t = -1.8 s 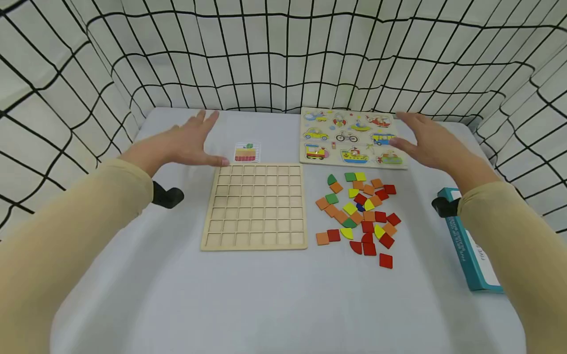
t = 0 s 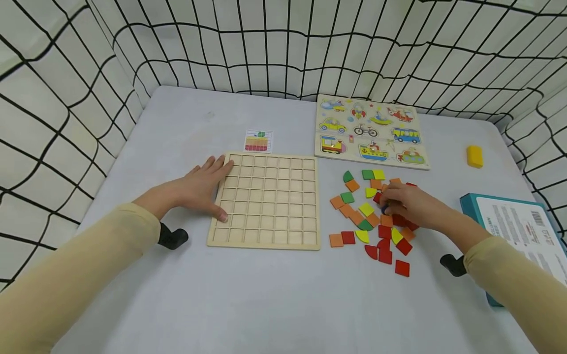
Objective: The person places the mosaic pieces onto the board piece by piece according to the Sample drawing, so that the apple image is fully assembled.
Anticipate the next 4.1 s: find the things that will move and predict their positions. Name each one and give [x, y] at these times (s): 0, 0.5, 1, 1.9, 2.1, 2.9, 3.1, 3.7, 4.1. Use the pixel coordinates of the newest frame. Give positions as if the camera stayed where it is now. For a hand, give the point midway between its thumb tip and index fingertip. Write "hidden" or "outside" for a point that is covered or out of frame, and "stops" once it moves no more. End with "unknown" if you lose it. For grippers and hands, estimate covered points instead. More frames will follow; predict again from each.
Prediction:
small dark blue mosaic piece: [372, 202] [370, 198] [307, 178] [265, 173] [257, 172] stops
right hand: [370, 211] [356, 201] [297, 181] [247, 169] [247, 171] [246, 167] [253, 174] [252, 177] [280, 170]

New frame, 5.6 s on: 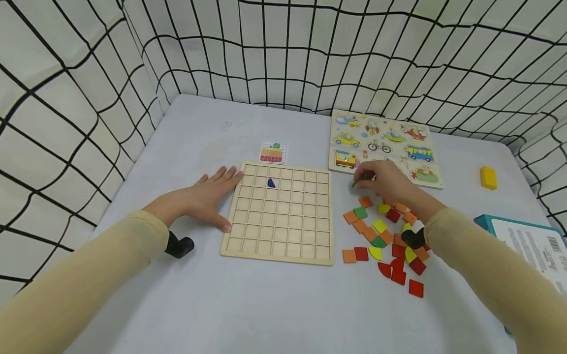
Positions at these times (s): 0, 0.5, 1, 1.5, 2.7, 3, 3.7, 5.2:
green quarter-circle tile: [355, 183] [290, 172] stops
green square tile: hidden hidden hidden hidden [381, 191] [380, 190] [305, 174] [299, 175]
right hand: [341, 185] [281, 170] [276, 172] [277, 172] [367, 190] [367, 191] [296, 169] [327, 181]

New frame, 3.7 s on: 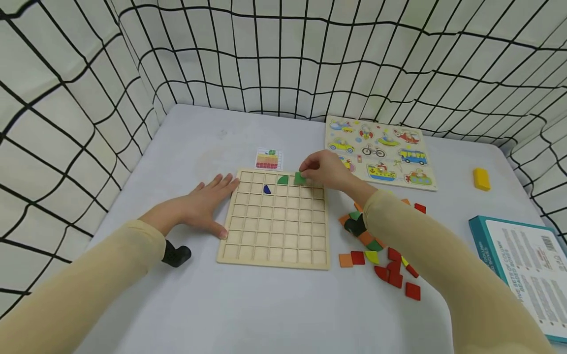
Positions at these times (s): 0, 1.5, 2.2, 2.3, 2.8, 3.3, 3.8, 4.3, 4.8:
green quarter-circle tile: [375, 247] [375, 247] [375, 247] [375, 247] [370, 243] [370, 243] [358, 215] [302, 189] [293, 189]
right hand: [291, 175] [322, 186] [348, 214] [350, 218] [360, 242] [359, 244] [340, 218] [295, 186] [286, 187]

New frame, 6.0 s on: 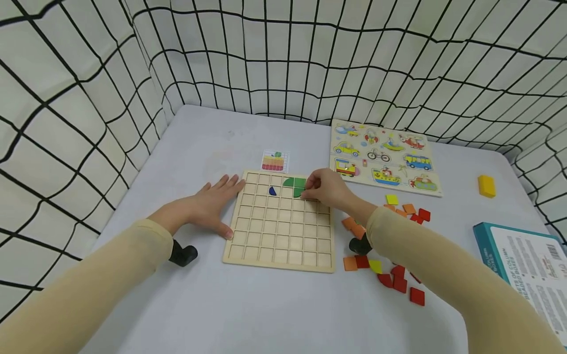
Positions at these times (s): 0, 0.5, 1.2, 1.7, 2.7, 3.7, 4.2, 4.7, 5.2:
green square tile: [359, 218] [359, 218] [358, 217] [355, 210] [288, 191] stops
right hand: [294, 193] [339, 210] [348, 217] [347, 210] [279, 189] [284, 190] [354, 197] [354, 209] [355, 208]

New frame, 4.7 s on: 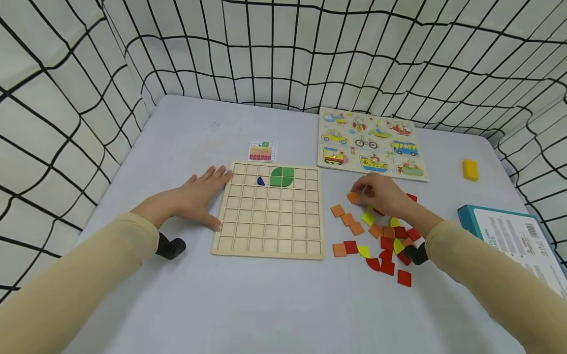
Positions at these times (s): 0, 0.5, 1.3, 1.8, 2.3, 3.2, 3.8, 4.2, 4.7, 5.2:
yellow square tile: [371, 205] [371, 205] [371, 203] [364, 196] [297, 181] [234, 191] stops
right hand: [342, 198] [344, 196] [358, 204] [348, 198] [286, 180] [223, 188] [224, 188] [283, 172] [362, 180] [367, 187]

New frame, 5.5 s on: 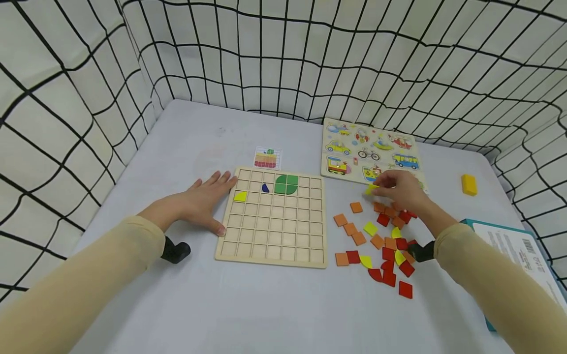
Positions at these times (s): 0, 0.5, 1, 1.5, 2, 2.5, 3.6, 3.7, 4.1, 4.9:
yellow square tile: [371, 190] [290, 191] [254, 197] stops
right hand: [360, 189] [284, 190] [246, 195] [244, 196] [260, 194] [343, 205] [380, 231] [380, 231] [383, 235] [383, 237]

